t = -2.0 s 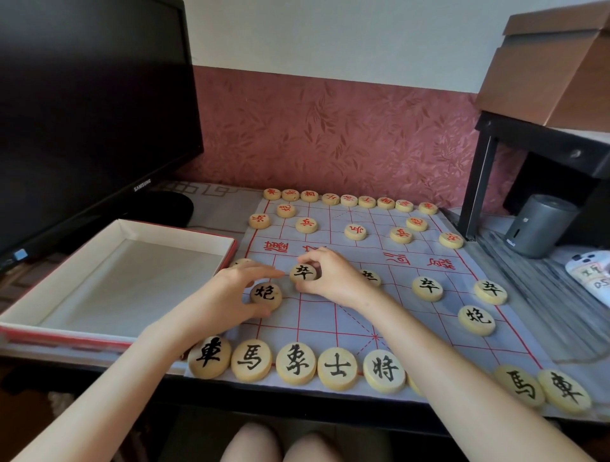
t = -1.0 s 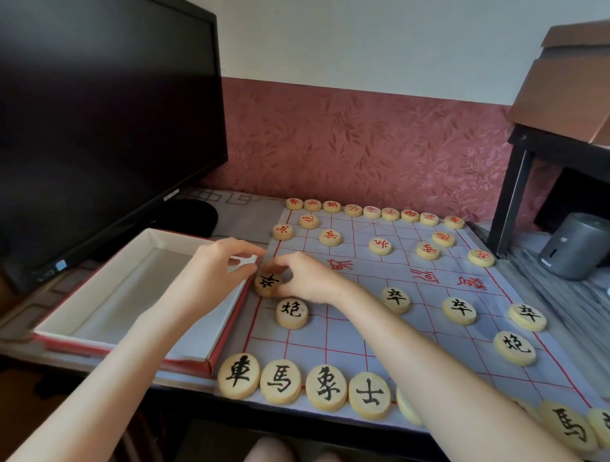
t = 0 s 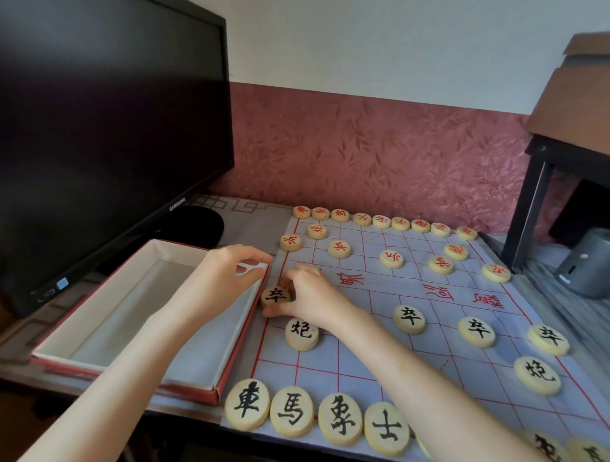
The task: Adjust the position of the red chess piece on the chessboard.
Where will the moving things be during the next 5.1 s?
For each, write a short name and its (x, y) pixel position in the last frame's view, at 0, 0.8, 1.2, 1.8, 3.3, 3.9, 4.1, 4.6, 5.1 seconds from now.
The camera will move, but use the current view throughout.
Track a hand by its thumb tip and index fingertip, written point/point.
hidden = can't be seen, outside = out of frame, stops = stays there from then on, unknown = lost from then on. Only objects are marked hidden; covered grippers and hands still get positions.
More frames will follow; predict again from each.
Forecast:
left hand: (261, 268)/(275, 259) (294, 241)/(294, 223) (310, 239)/(286, 235) (305, 242)/(293, 224) (302, 251)/(293, 235) (340, 232)/(336, 217) (388, 252)/(384, 237) (396, 262)/(401, 249) (409, 265)/(394, 239)
right hand: (261, 312)/(284, 290) (345, 248)/(343, 233) (328, 247)/(347, 237) (323, 247)/(339, 232) (329, 257)/(337, 237) (393, 243)/(389, 230) (443, 259)/(425, 243) (433, 270)/(429, 255) (435, 266)/(438, 247)

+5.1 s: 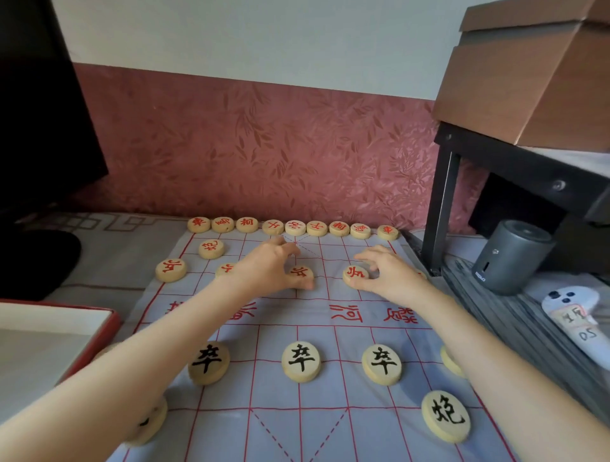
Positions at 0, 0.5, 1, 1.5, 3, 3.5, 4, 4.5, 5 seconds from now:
left hand: (314, 283)/(301, 250) (303, 286)/(303, 259) (299, 282)/(304, 258) (299, 284)/(304, 257) (392, 259)/(368, 239) (377, 267)/(371, 244) (384, 267)/(370, 244) (367, 251)/(354, 232) (252, 229)/(255, 223)
right hand: (347, 279)/(352, 255) (344, 283)/(349, 264) (343, 283)/(351, 263) (341, 285)/(351, 262) (402, 284)/(407, 259) (405, 285)/(410, 262) (407, 286)/(408, 264) (403, 274)/(404, 250) (321, 255)/(320, 239)

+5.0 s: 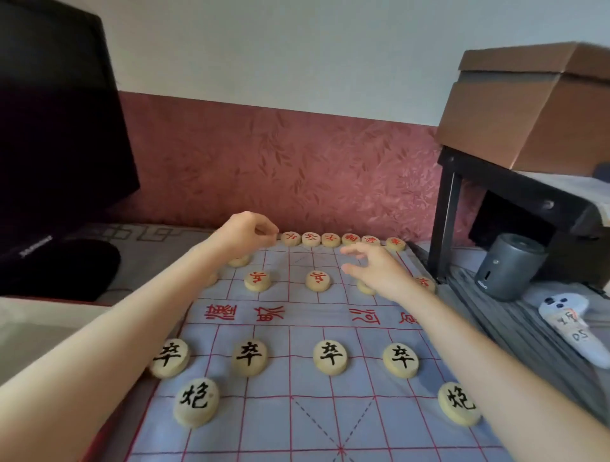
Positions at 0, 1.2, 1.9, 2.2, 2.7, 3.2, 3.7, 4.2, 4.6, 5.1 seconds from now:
left hand: (278, 240)/(280, 234) (218, 234)/(228, 218) (232, 239)/(218, 224) (216, 242)/(228, 223) (229, 240)/(220, 226) (221, 241)/(218, 226) (222, 240)/(220, 226) (227, 228)/(226, 209) (248, 240)/(253, 224) (253, 240)/(252, 224)
right hand: (341, 263)/(338, 249) (224, 262)/(236, 244) (227, 265)/(231, 242) (228, 265)/(231, 244) (231, 268)/(233, 247) (229, 267)/(232, 247) (229, 268)/(231, 248) (252, 236)/(250, 229) (253, 239)/(267, 228) (262, 236)/(256, 222)

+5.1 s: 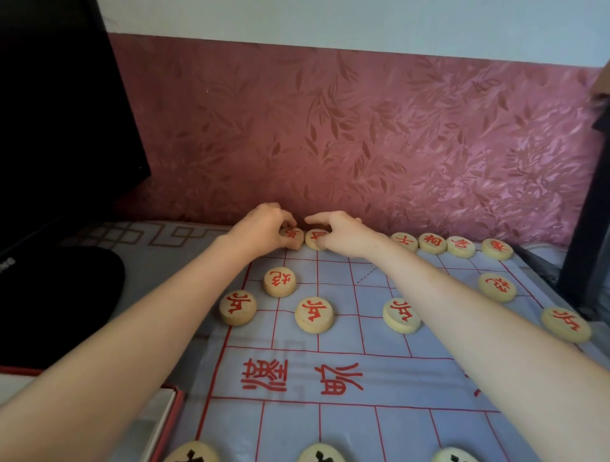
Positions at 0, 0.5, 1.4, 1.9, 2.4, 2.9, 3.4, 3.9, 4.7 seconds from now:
left hand: (300, 245)/(297, 221) (295, 247)/(298, 221) (292, 248)/(295, 222) (309, 234)/(310, 213) (346, 245)/(358, 228) (367, 249)/(358, 215) (355, 247)/(354, 227) (359, 249)/(350, 227) (367, 244)/(361, 218)
right hand: (312, 239)/(303, 218) (313, 251)/(303, 220) (309, 246)/(310, 220) (359, 231)/(356, 217) (363, 245)/(372, 229) (365, 246)/(366, 221) (368, 251)/(365, 227) (369, 247)/(366, 225) (400, 228)/(395, 214)

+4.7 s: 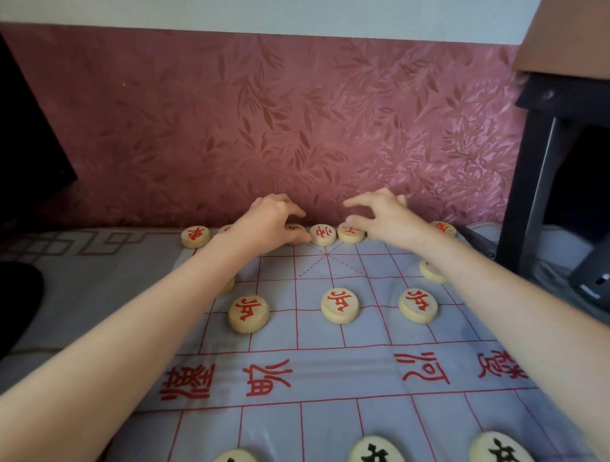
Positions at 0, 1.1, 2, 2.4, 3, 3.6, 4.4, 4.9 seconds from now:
left hand: (311, 235)/(306, 210) (362, 236)/(365, 212) (364, 239)/(362, 211) (365, 240)/(358, 215) (366, 237)/(361, 213) (418, 231)/(406, 210) (421, 232)/(418, 207) (423, 237)/(414, 213)
right hand: (345, 217)/(341, 203) (367, 238)/(371, 217) (369, 241)/(368, 215) (374, 240)/(371, 220) (382, 228)/(380, 211) (441, 232)/(432, 213) (440, 232)/(428, 207) (426, 232)/(436, 221)

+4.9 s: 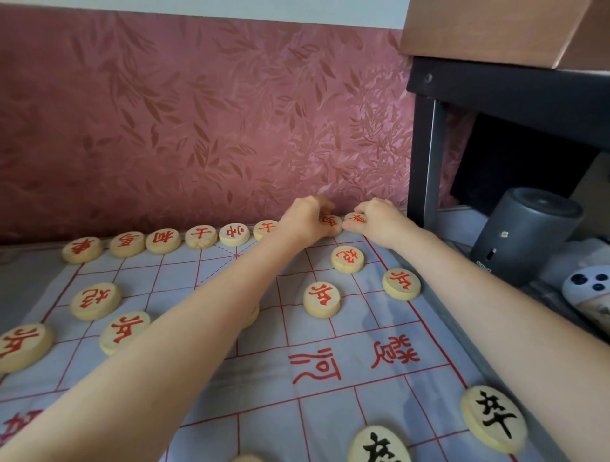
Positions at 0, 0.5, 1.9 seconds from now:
left hand: (339, 227)/(332, 204) (338, 228)/(331, 204) (307, 233)/(300, 208)
right hand: (342, 223)/(355, 211) (350, 230)/(355, 213) (322, 230)/(321, 211)

